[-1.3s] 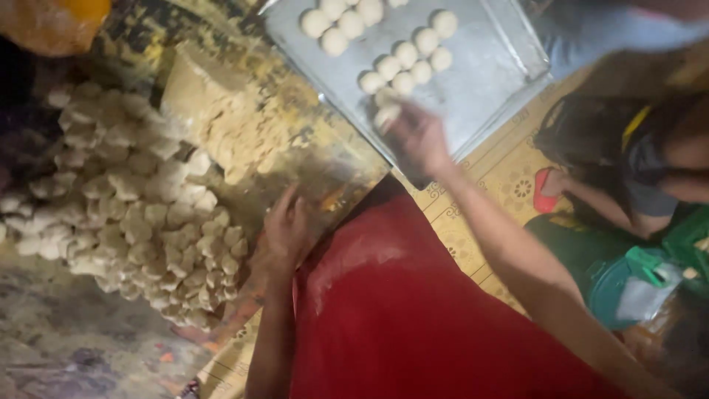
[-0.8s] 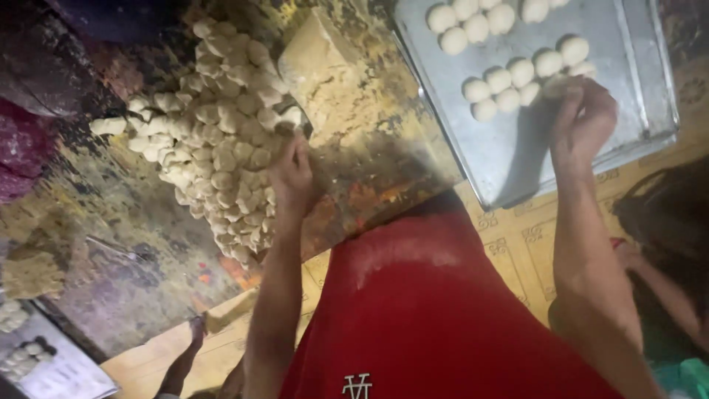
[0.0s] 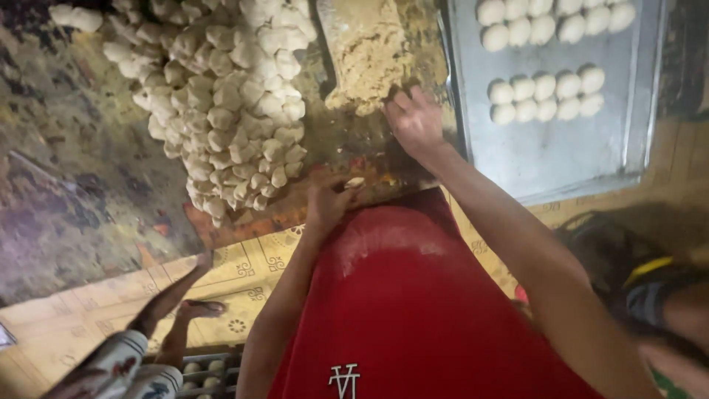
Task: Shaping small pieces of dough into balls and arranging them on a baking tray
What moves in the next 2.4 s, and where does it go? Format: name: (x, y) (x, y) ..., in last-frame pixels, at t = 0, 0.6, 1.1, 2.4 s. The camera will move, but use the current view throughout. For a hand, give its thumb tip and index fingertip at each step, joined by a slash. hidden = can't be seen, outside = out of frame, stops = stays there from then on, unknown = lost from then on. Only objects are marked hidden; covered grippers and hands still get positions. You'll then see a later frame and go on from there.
small pale dough piece: (354, 182) (382, 129) (386, 152) (409, 163)
left hand: (362, 188)/(356, 176) (392, 135)/(382, 127) (390, 159)/(384, 140) (396, 147)/(396, 120)
right hand: (385, 107)/(395, 114) (400, 153)/(391, 140) (387, 157)/(388, 140) (409, 169)/(411, 163)

